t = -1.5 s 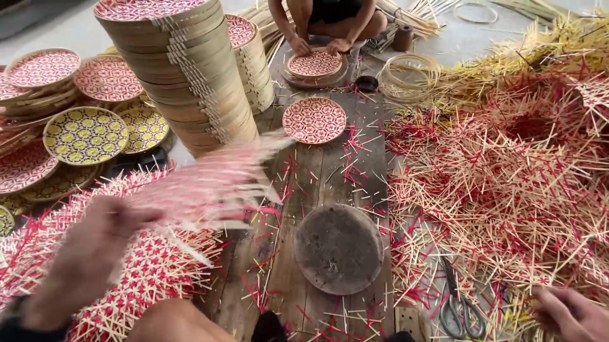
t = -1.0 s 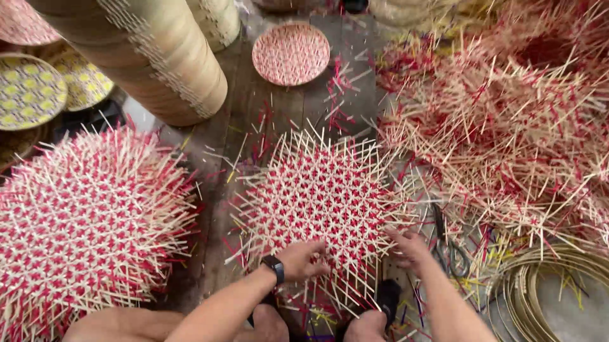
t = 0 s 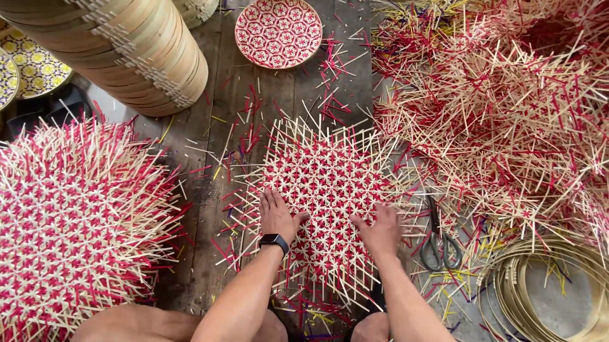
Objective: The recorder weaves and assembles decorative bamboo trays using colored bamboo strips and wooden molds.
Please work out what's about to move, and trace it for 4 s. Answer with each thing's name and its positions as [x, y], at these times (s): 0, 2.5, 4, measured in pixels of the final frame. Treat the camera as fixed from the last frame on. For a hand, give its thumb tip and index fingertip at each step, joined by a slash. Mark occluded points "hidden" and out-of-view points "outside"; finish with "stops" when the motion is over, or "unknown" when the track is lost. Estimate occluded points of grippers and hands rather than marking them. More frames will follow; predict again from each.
red and white woven bamboo mat: [325, 201] [316, 216] [315, 217]
left hand: [307, 211]/[272, 188] [312, 266]/[317, 250] [323, 283]/[333, 226]
right hand: [357, 216]/[384, 202] [348, 213]/[351, 177] outside

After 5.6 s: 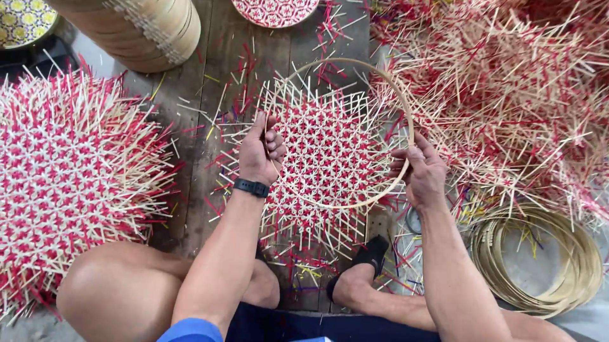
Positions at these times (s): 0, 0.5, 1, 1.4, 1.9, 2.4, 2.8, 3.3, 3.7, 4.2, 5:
red and white woven bamboo mat: [319, 160] [319, 160] [319, 160] [319, 160] [319, 160] [319, 160] [321, 163] [314, 179] [307, 180] [307, 184] [313, 175]
bamboo hoop: [338, 133] [314, 163] [313, 162] [313, 162] [317, 161] [312, 166] [320, 164] [314, 178] [307, 179] [307, 183] [313, 176]
left hand: [257, 113]/[269, 122] [262, 161]/[256, 154] [261, 169]/[256, 166] [262, 169]/[257, 166] [267, 167]/[261, 164] [269, 164]/[260, 157] [309, 123]/[310, 120] [307, 119]/[305, 123] [303, 133]/[292, 142] [277, 132]/[269, 151] [265, 152]/[262, 163]
right hand: [411, 146]/[410, 129] [363, 166]/[365, 151] [362, 165]/[367, 161] [361, 163]/[365, 160] [366, 160]/[371, 156] [359, 168]/[364, 164] [290, 215]/[291, 187] [323, 128]/[322, 126] [342, 133]/[346, 140] [345, 140]/[344, 155] [359, 175]/[361, 180]

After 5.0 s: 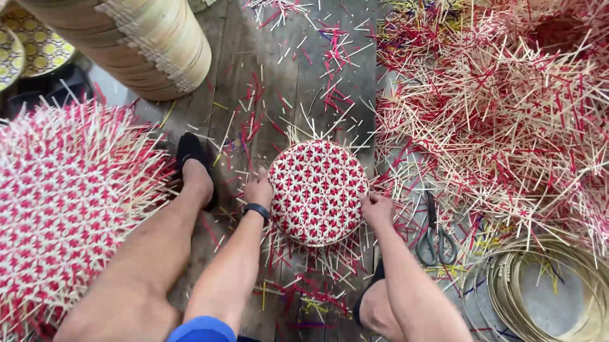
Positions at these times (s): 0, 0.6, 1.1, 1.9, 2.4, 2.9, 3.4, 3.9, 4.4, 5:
red and white woven bamboo mat: [317, 192] [338, 172] [333, 192] [316, 177] [321, 183] [322, 182] [322, 189] [320, 192] stops
round wooden mold: hidden [335, 163] [330, 192] [312, 179] [317, 185] [317, 185] [316, 192] [314, 196] stops
bamboo hoop: [317, 193] [335, 178] [330, 192] [312, 179] [317, 185] [317, 185] [316, 192] [314, 196] stops
large metal scissors: [435, 233] [435, 233] [435, 233] [404, 247] [371, 223] [364, 183] [364, 190] [372, 193] [368, 197] [366, 199]
left hand: [269, 168]/[267, 178] [252, 138]/[254, 133] [308, 156]/[292, 140] [335, 183]/[301, 164] [338, 194]/[294, 164] [334, 199]/[293, 164] [328, 211]/[301, 162] [318, 223]/[316, 166] [317, 223]/[325, 170] [330, 217]/[305, 164]
right hand: [364, 193]/[366, 197] [421, 155]/[403, 150] [433, 169]/[428, 180] [403, 272]/[409, 264] [367, 220]/[379, 213] [369, 198]/[382, 186] [370, 198]/[380, 178] [380, 200]/[376, 182] [378, 204]/[379, 199] [364, 200]/[377, 189]

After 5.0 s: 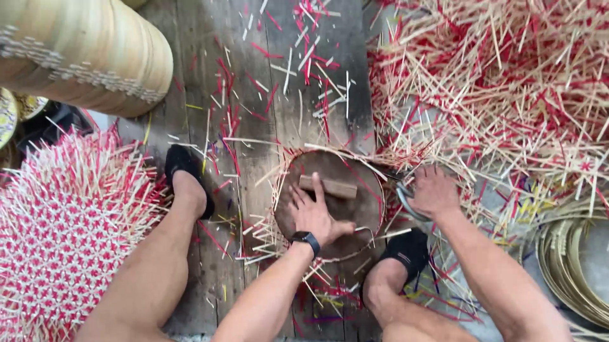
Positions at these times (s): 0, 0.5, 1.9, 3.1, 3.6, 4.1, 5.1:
round wooden mold: [328, 204] [328, 200] [320, 204] [319, 204] [319, 201] [318, 203] [317, 211]
bamboo hoop: [328, 204] [328, 200] [320, 204] [319, 204] [319, 201] [318, 203] [317, 211]
large metal scissors: [402, 186] [399, 180] [382, 178] [381, 173] [383, 181] [382, 183] [576, 85]
left hand: [355, 223]/[310, 169] [343, 234]/[325, 169] [341, 235]/[330, 180] [315, 236]/[338, 210] [340, 225]/[296, 186] [329, 238]/[300, 183] [324, 249]/[309, 188]
right hand: [400, 188]/[416, 170] [404, 183]/[414, 166] [412, 176]/[412, 169] [404, 186]/[406, 162] [393, 181]/[397, 159] [386, 179]/[388, 164] [538, 127]/[526, 142]

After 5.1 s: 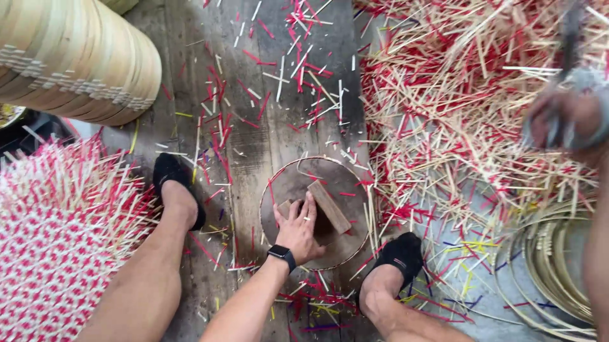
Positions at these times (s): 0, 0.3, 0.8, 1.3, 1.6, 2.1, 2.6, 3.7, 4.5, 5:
round wooden mold: [316, 213] [318, 214] [316, 207] [325, 207] [332, 211] [326, 210] [329, 217] [333, 185] [313, 171] [372, 185]
bamboo hoop: [316, 213] [318, 214] [316, 207] [325, 207] [332, 211] [326, 210] [329, 217] [333, 185] [306, 170] [345, 153]
large metal scissors: [563, 85] [439, 218] [448, 229] [457, 165] [458, 187] stops
left hand: [324, 252]/[307, 191] [324, 252]/[308, 192] [313, 218]/[308, 194] [301, 148]/[295, 138] [329, 143]/[325, 142] [340, 155]/[331, 152] [278, 193]/[275, 194] [296, 224]/[301, 223] [283, 215]/[270, 189] [315, 183]/[310, 156]
right hand: [528, 126]/[516, 140] [444, 232]/[456, 230] [432, 228]/[437, 222] [459, 182]/[470, 182] [415, 203]/[431, 192] [382, 207]/[386, 208] [383, 193]/[388, 189] [383, 216]/[381, 217] [397, 184]/[401, 174] [389, 200]/[387, 185]

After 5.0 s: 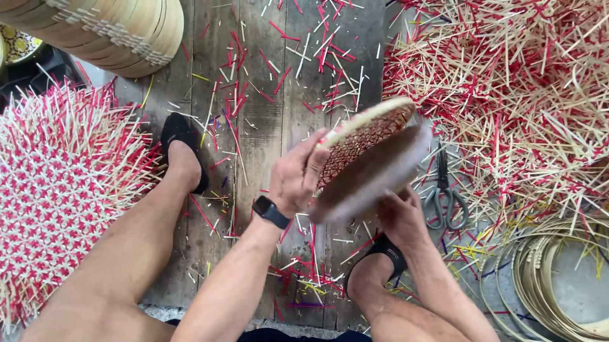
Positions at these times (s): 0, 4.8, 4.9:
red and white woven bamboo mat: [362, 143] outside hidden
round wooden mold: [373, 176] outside outside
bamboo hoop: [362, 135] outside hidden
red and white woven bamboo mat: [55, 195] outside [146, 122]
left hand: [328, 158]/[326, 133] outside [209, 306]/[199, 291]
right hand: [387, 192]/[386, 179] [419, 203]/[405, 205] [426, 208]/[403, 205]

